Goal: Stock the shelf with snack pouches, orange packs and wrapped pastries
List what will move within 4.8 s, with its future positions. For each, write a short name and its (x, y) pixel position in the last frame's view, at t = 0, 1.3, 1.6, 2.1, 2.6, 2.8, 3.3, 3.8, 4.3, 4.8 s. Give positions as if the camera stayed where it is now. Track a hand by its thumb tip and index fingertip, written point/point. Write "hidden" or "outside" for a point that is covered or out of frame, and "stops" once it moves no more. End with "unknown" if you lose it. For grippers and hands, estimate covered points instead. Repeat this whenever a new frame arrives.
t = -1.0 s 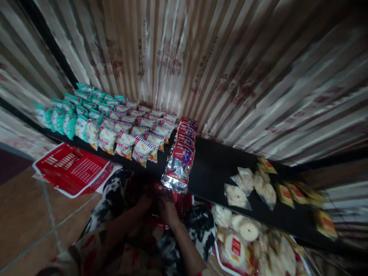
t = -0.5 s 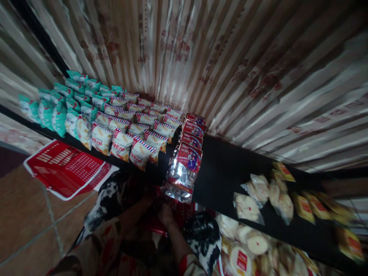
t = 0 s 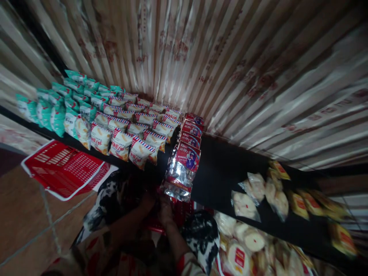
red and silver snack pouch: hidden (191, 177) (202, 151) (197, 127) (195, 125) (194, 124) (194, 124) (195, 126) (192, 127) (192, 127)
left hand: (162, 197)/(160, 193) (170, 201)/(178, 187) (187, 167)/(196, 160) (193, 135)/(195, 133) (191, 132)/(191, 132) (191, 131)/(192, 131) (193, 136)/(194, 134) (190, 137)/(193, 129) (180, 158)/(189, 156) (149, 207)/(155, 203)
right hand: (163, 209)/(158, 196) (200, 192)/(195, 187) (213, 154)/(209, 152) (208, 129)/(207, 126) (201, 128)/(202, 127) (200, 128)/(199, 128) (199, 131)/(200, 128) (201, 139)/(202, 133) (216, 154)/(213, 148) (162, 215)/(158, 213)

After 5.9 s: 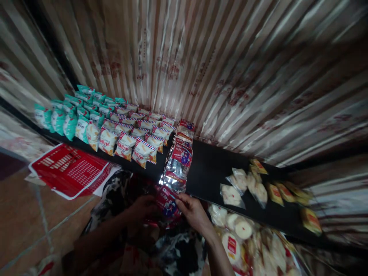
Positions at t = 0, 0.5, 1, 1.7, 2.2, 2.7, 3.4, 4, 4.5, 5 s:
red and silver snack pouch: (167, 207) (182, 199) (197, 156) (188, 133) stops
left hand: (159, 208)/(159, 207) (178, 191)/(175, 193) (184, 173)/(184, 157) (183, 145)/(183, 138) (181, 145)/(182, 140) (182, 146)/(182, 141) (176, 160)/(184, 158) (146, 204)/(152, 200) (145, 206)/(146, 209) (158, 197)/(157, 200)
right hand: (177, 200)/(176, 206) (190, 202)/(187, 188) (202, 159)/(203, 155) (195, 135)/(201, 130) (194, 137)/(195, 132) (191, 136)/(193, 131) (200, 149)/(200, 145) unknown

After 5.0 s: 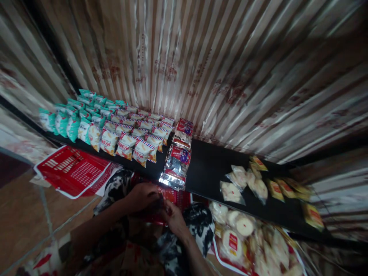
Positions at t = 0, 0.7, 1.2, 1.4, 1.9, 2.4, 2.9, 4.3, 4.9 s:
red and silver snack pouch: (160, 206) (190, 181) (189, 152) (188, 149) (184, 148) (183, 144) (182, 146) (181, 150) (181, 150)
left hand: (158, 194)/(157, 197) (168, 187)/(171, 173) (177, 163)/(181, 155) (177, 159)/(181, 152) (175, 157)/(179, 151) (176, 159)/(180, 149) (180, 162)/(183, 153) (143, 193)/(145, 196) (150, 200)/(152, 202)
right hand: (160, 210)/(157, 206) (197, 182)/(196, 177) (194, 149)/(199, 145) (193, 147)/(200, 142) (191, 147)/(197, 141) unknown

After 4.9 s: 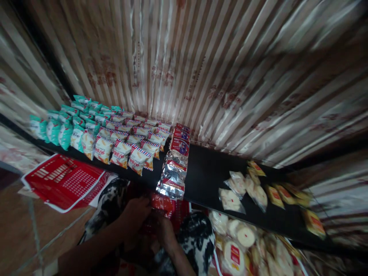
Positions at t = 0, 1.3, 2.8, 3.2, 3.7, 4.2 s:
red and silver snack pouch: (152, 219) (189, 172) (180, 164) (178, 162) stops
row of overlapping red and silver pouches: (173, 176) (173, 176) (173, 176) (185, 180) (189, 180) (186, 177)
left hand: (145, 212)/(148, 214) (173, 186)/(175, 169) (185, 167)/(189, 159) (184, 163)/(183, 154) stops
right hand: (151, 220)/(145, 218) (196, 174)/(204, 168) (184, 168)/(189, 160) (190, 167)/(190, 162) (194, 160)/(190, 156) (192, 160)/(186, 157)

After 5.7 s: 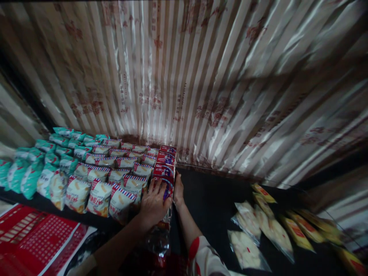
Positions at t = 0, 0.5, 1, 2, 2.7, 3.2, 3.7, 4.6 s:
row of overlapping red and silver pouches: (160, 232) (161, 231) (156, 232) (158, 232) (156, 228) (154, 223) stops
left hand: (168, 197)/(166, 184) (169, 198)/(166, 184) (166, 197)/(164, 184) (167, 197)/(164, 183) (161, 202)/(163, 190) unknown
right hand: (180, 174)/(175, 170) (179, 192)/(175, 184) (174, 190)/(170, 184) (181, 175)/(177, 171) (184, 242)/(178, 229) outside outside outside

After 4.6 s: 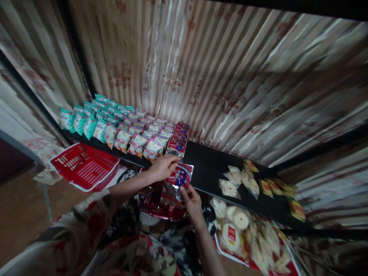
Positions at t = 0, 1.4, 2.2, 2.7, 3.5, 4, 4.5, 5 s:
red and silver snack pouch: (177, 182) (192, 144) (184, 129) (184, 128) (181, 128) (183, 127) (182, 130) (182, 130)
left hand: (175, 164)/(180, 162) (183, 148)/(185, 140) (185, 142)/(185, 135) (184, 139)/(183, 134) (184, 138)/(183, 133) (186, 139)/(186, 136) (190, 173)/(194, 169) (160, 196)/(163, 192)
right hand: (181, 188)/(179, 186) (195, 148)/(200, 144) (188, 132)/(191, 128) (187, 131)/(188, 129) (184, 129)/(184, 128) (188, 129)/(187, 128) (196, 158)/(196, 155) (166, 200)/(163, 193)

